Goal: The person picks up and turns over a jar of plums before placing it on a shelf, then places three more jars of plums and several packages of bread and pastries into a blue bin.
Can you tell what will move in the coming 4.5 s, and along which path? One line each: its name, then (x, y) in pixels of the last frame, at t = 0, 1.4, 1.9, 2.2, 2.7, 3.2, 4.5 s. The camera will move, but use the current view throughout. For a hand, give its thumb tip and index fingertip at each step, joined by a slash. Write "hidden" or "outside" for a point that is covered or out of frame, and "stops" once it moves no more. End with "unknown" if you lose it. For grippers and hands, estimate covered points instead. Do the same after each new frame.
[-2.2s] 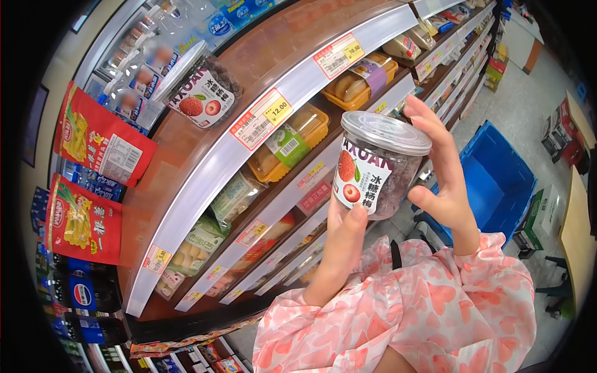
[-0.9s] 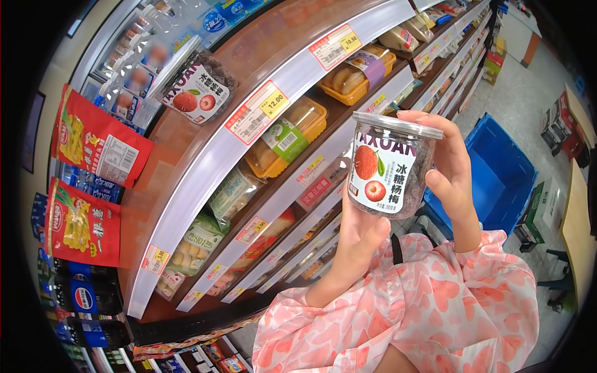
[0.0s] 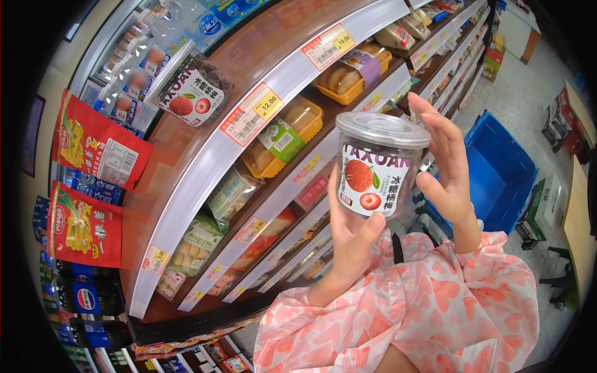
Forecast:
plum jar with red fruit label: (378, 168) (390, 181) (379, 172) (371, 166) (348, 119) (241, 7) (240, 39)
left hand: (381, 214)/(340, 161) (393, 214)/(368, 220) (396, 226)/(323, 165) (379, 223)/(319, 163) (356, 194)/(281, 130) (335, 202)/(320, 165) (344, 207)/(341, 184)
right hand: (417, 171)/(424, 114) (413, 223)/(411, 139) (400, 220)/(412, 145) (387, 215)/(396, 143) (376, 167)/(377, 141) (271, 18)/outside (247, 30)/outside

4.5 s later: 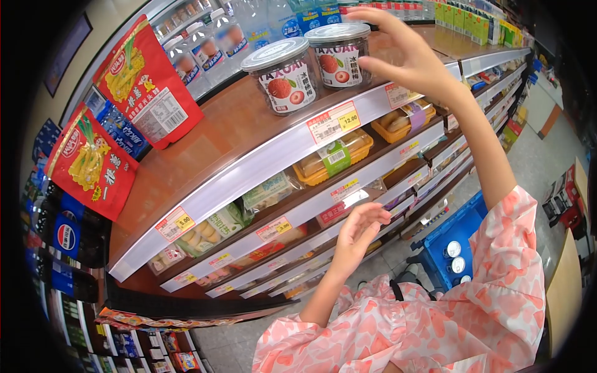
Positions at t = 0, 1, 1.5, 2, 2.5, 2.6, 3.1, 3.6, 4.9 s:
plum jar with dark fruit label: (457, 266) (457, 266) (457, 266) (454, 270) (453, 273) (449, 277) (461, 255) (435, 217) (431, 216)
left hand: (379, 225)/(380, 205) (424, 252)/(429, 243) (450, 234)/(452, 227) (458, 222)/(460, 216) (459, 225)/(461, 218) (458, 225)/(460, 219) (446, 232)/(449, 223) (425, 234)/(414, 191) (416, 244)/(420, 233)
right hand: (363, 56)/(357, 20) (463, 247)/(462, 247) (451, 268)/(456, 269) (451, 270)/(447, 278) (449, 274)/(447, 280) (447, 278)/(445, 281) (462, 261)/(463, 266) (451, 226)/(451, 231) (453, 192)/(432, 189)

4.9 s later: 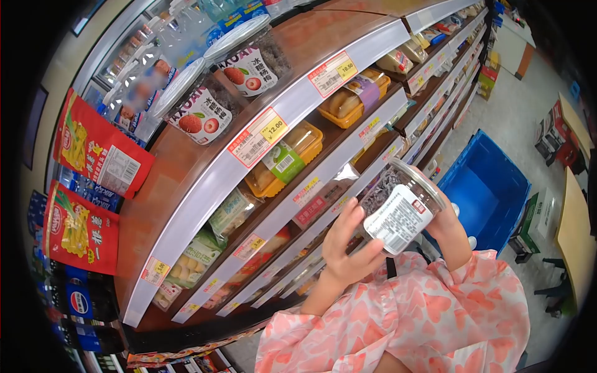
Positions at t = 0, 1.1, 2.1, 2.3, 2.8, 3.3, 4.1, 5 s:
plum jar with dark fruit label: (399, 207) (394, 210) (400, 213) (379, 198) (371, 192) (381, 196) (385, 182) (322, 5)
left hand: (387, 241)/(382, 236) (386, 237)/(380, 240) (395, 240)/(380, 239) (389, 238)/(333, 198) (338, 216)/(366, 192) (342, 218)/(371, 196) (356, 231)/(367, 195) (376, 247)/(390, 229)

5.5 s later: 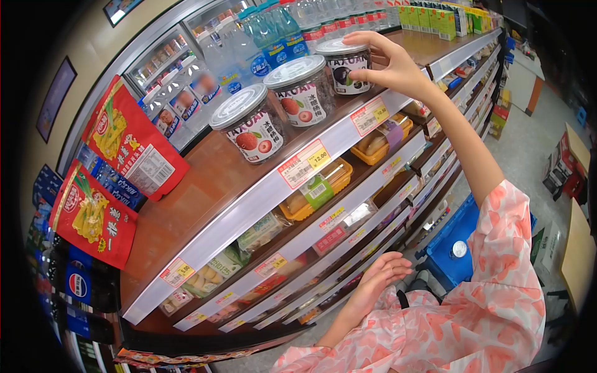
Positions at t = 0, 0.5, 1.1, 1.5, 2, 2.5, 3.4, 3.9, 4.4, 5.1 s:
plum jar with dark fruit label: (458, 250) (458, 250) (458, 250) (458, 250) (458, 250) (458, 250) (458, 249) (490, 221) (452, 212) (428, 235)
right hand: (355, 78)/(345, 45) (361, 75)/(349, 46) (405, 79)/(400, 47) (483, 192)/(485, 181) (468, 251)/(469, 250) (454, 262)/(454, 265) (457, 253)/(456, 258) (493, 233)/(491, 236) (472, 218)/(470, 223) (467, 257)/(469, 220)

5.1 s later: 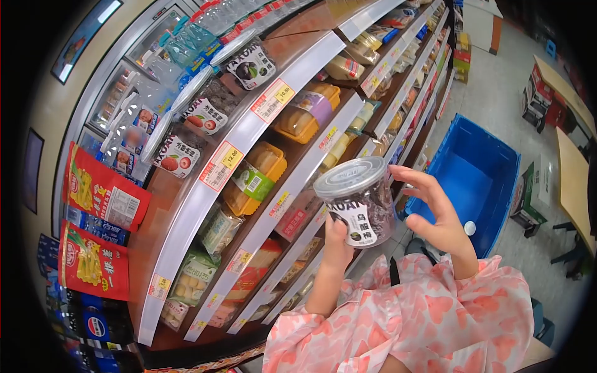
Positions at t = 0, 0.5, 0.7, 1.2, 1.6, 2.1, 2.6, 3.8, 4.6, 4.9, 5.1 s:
plum jar with dark fruit label: (358, 202) (359, 201) (356, 200) (358, 201) (341, 211) (316, 224) (310, 227) (347, 212) (329, 73) (302, 8) (288, 18)
left hand: (337, 222)/(343, 192) (330, 212)/(351, 190) (329, 214)/(346, 190) (377, 247)/(326, 176) (357, 230)/(301, 176) (327, 240)/(268, 196) (318, 243)/(262, 202) (347, 230)/(301, 183) (328, 214)/(293, 183) (323, 236)/(307, 217) (321, 238)/(308, 223)
right hand: (406, 219)/(402, 176) (391, 234)/(390, 175) (389, 233)/(388, 174) (394, 228)/(389, 170) (372, 239)/(370, 180) (347, 248)/(340, 193) (342, 242)/(337, 185) (366, 254)/(369, 168) (337, 114)/(354, 37) (308, 29)/outside (296, 33)/outside

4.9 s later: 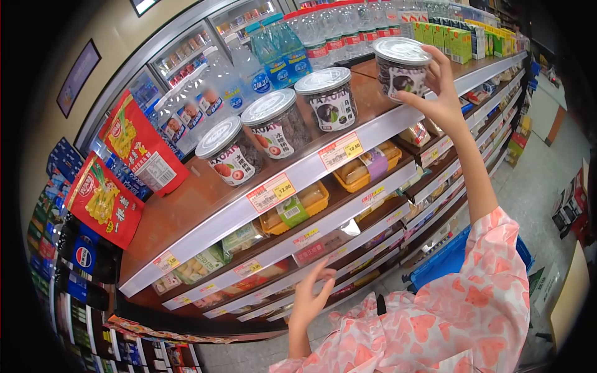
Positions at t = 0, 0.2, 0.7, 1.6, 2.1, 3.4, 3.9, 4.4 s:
plum jar with dark fruit label: (402, 70) (384, 70) (371, 80) (377, 83) stops
left hand: (333, 282)/(327, 260) (330, 282)/(325, 265) (335, 279)/(330, 262) (343, 293)/(342, 276) (377, 310)/(384, 291) (445, 358)/(453, 346) (341, 336)/(340, 323) (245, 313)/(241, 304)
right hand: (401, 97)/(421, 47) (387, 92)/(396, 45) (380, 92)/(383, 55) (433, 215)/(436, 204) (404, 270)/(400, 273) (478, 337)/(475, 337) (407, 322)/(407, 324) (298, 333)/(294, 326)

